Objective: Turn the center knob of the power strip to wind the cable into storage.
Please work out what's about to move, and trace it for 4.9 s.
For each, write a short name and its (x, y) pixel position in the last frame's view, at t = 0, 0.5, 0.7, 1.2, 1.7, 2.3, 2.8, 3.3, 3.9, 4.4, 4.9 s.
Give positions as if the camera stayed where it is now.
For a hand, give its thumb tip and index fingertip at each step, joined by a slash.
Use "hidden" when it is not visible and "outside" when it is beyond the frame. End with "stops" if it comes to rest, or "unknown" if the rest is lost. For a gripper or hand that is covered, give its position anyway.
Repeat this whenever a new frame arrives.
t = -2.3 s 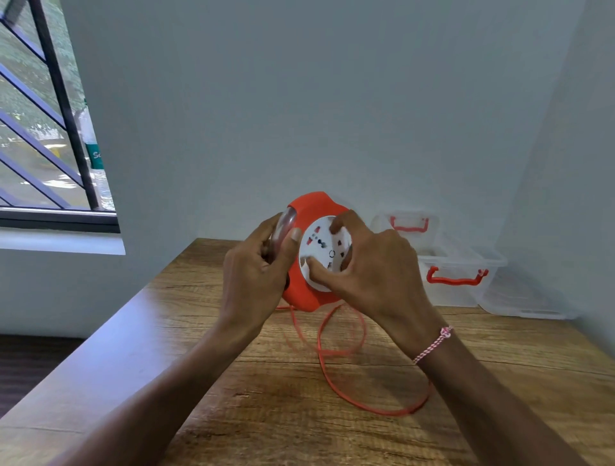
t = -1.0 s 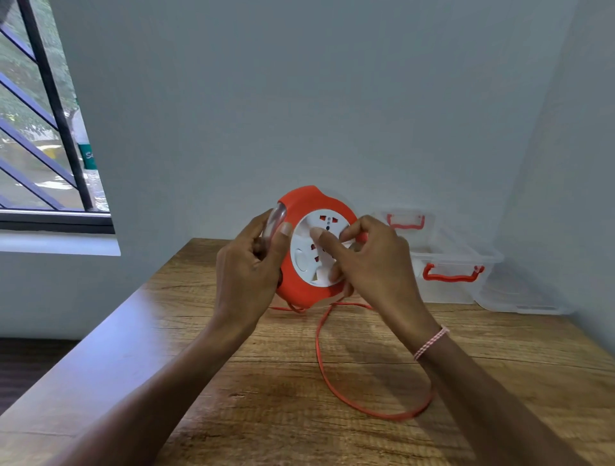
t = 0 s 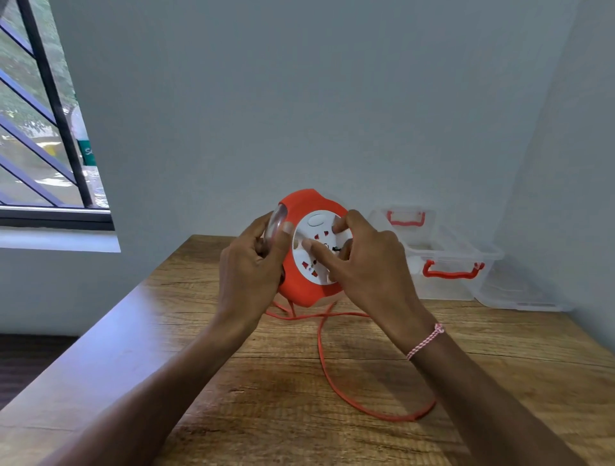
orange and white power strip reel with cable: (316, 247) (310, 246) (315, 247) (321, 247) (291, 230) (279, 224) (285, 223) (273, 218) (257, 214) (260, 216) (279, 223)
left hand: (284, 221)/(285, 208) (277, 220)/(277, 208) (281, 221)/(282, 210) (290, 223)/(292, 209) (251, 206)/(260, 211) (234, 204)/(246, 208) (240, 203)/(251, 211) (224, 204)/(240, 216) (207, 204)/(227, 216) (212, 203)/(232, 221) (230, 202)/(247, 220)
right hand: (307, 239)/(332, 223) (322, 269)/(301, 233) (323, 269)/(307, 238) (308, 234)/(338, 229) (348, 256)/(352, 263) (347, 314)/(342, 302) (301, 367)/(302, 346) (336, 318)/(348, 307) (357, 277)/(371, 267) (331, 295)/(331, 295) (394, 246)/(358, 223)

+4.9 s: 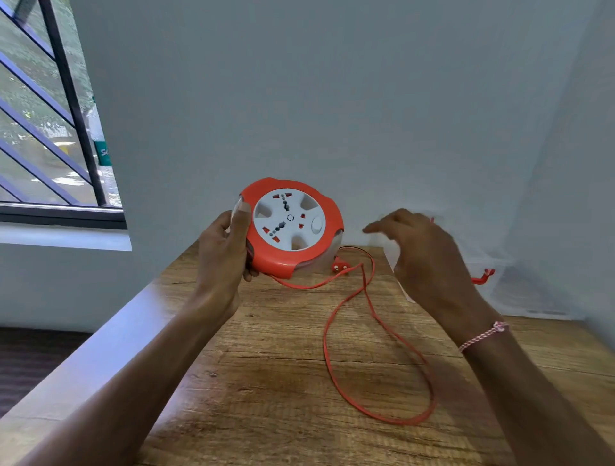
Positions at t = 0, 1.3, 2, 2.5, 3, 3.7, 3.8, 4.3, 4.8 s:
orange and white power strip reel with cable: (289, 225) (318, 246) (324, 237) (311, 231) (322, 236) (315, 239) (319, 244) (325, 245) (321, 248)
left hand: (242, 204)/(258, 222) (288, 221)/(285, 209) (296, 224)/(281, 195) (281, 217)/(272, 197) (292, 220)/(287, 193) (286, 215)/(288, 205) (287, 216)/(290, 206) (299, 227)/(286, 203) (287, 227)/(287, 210)
right hand: (404, 251)/(368, 227) (305, 264)/(319, 216) (323, 210)/(340, 231) (314, 251)/(315, 210) (314, 221)/(345, 217) (321, 263)/(308, 220) (320, 263)/(310, 223) (322, 222)/(345, 235) (319, 274)/(319, 225)

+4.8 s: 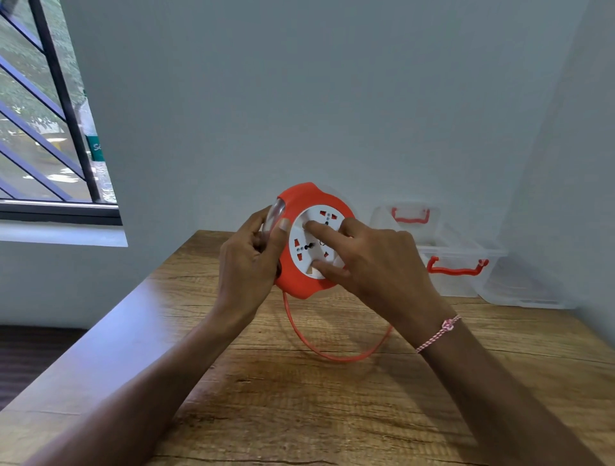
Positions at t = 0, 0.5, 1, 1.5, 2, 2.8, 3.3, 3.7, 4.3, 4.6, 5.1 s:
orange and white power strip reel with cable: (316, 240) (322, 243) (317, 239) (323, 241) (315, 232) (320, 236) (318, 231) (313, 228) (324, 234) (320, 230) (312, 228)
left hand: (283, 220)/(282, 202) (290, 222)/(290, 204) (285, 218)/(287, 201) (294, 223)/(284, 192) (286, 218)/(275, 192) (286, 215)/(282, 193) (291, 215)/(277, 190) (284, 211)/(275, 188) (292, 215)/(283, 189) (292, 214)/(281, 187) (283, 206)/(276, 182)
right hand: (314, 266)/(314, 218) (318, 229)/(346, 220) (311, 262)/(312, 217) (305, 233)/(339, 222) (319, 221)/(340, 223) (303, 252)/(327, 210) (320, 215)/(344, 222) (313, 253)/(313, 203) (311, 221)/(343, 214) (317, 213)/(344, 217) (316, 254)/(312, 204)

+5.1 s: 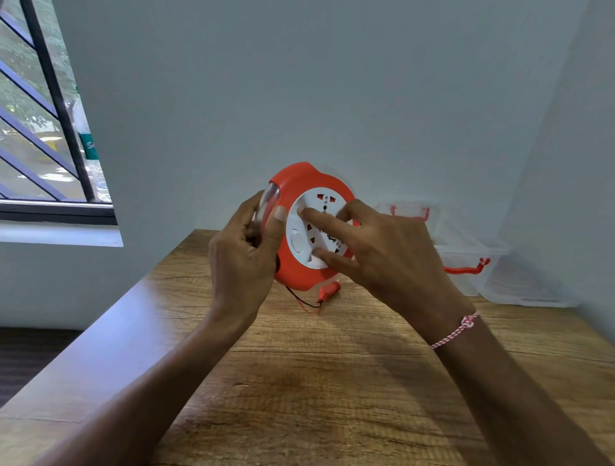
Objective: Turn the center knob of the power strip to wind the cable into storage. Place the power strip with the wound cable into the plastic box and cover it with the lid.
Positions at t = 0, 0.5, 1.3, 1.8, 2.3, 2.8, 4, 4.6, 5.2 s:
orange and white power strip reel with cable: (311, 227) (320, 233) (323, 231) (320, 233) (303, 224) (291, 212) (371, 117) (423, 171) (466, 181)
clear plastic box with red handles: (447, 250) (447, 250) (447, 250) (447, 250) (447, 250) (447, 250) (447, 250) (447, 250) (401, 245)
left hand: (281, 205)/(274, 179) (288, 214)/(280, 189) (292, 213)/(282, 182) (291, 217)/(279, 188) (253, 204)/(269, 213) (246, 212)/(261, 219) (339, 96)/(345, 101) (355, 187)/(361, 192) (360, 216)/(354, 215)
right hand: (315, 254)/(311, 202) (302, 241)/(333, 202) (307, 220)/(346, 209) (311, 215)/(345, 214) (360, 204)/(368, 220) (304, 294)/(301, 278) (386, 112)/(397, 120) (441, 163)/(451, 175) (473, 175)/(491, 178)

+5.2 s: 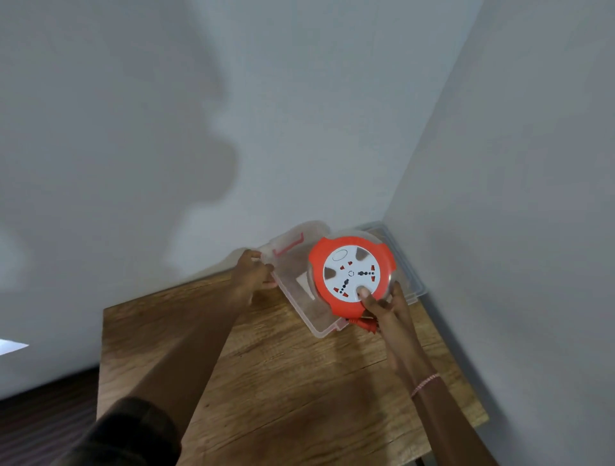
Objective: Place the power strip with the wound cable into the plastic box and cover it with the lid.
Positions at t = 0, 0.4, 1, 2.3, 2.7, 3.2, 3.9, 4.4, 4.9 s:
orange and white power strip reel with cable: (351, 276) (255, 296) (235, 345) (241, 342) stops
clear plastic box with red handles: (308, 279) (267, 317) (242, 336) (242, 344) stops
clear plastic lid: (399, 261) (399, 261) (399, 261) (399, 261) (378, 266) (378, 271) (264, 302) (247, 332) (247, 333)
left hand: (269, 271)/(262, 263) (203, 348)/(214, 355) (183, 392)/(196, 402) (303, 357)/(287, 334) (359, 353)/(341, 312) (359, 319)/(350, 305) (178, 309)/(201, 315) (176, 350)/(187, 351) (180, 352)/(189, 351)
right hand: (354, 290)/(369, 270) (268, 305)/(273, 273) (250, 341)/(250, 314) (376, 303)/(374, 304) (401, 297)/(404, 305) (405, 316)/(408, 306) (331, 291)/(334, 278) (301, 322)/(304, 303) (297, 324)/(299, 306)

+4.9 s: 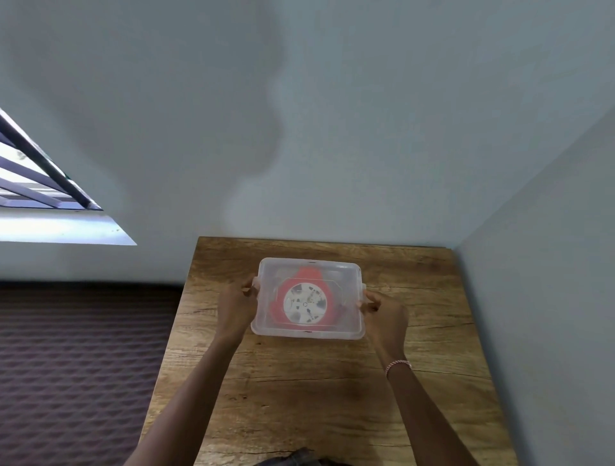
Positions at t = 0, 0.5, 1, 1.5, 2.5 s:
orange and white power strip reel with cable: (305, 302) (305, 302) (305, 302) (305, 302) (317, 255)
clear plastic box with red handles: (308, 303) (308, 303) (309, 302) (309, 302) (321, 255)
clear plastic lid: (308, 298) (309, 298) (309, 298) (309, 298) (320, 251)
left hand: (260, 289)/(267, 290) (254, 297)/(265, 299) (257, 291)/(260, 299) (257, 295)/(262, 302) (277, 242)/(276, 245)
right hand: (360, 305)/(366, 290) (357, 306)/(358, 297) (357, 303)/(363, 289) (358, 298)/(357, 298) (367, 247)/(370, 241)

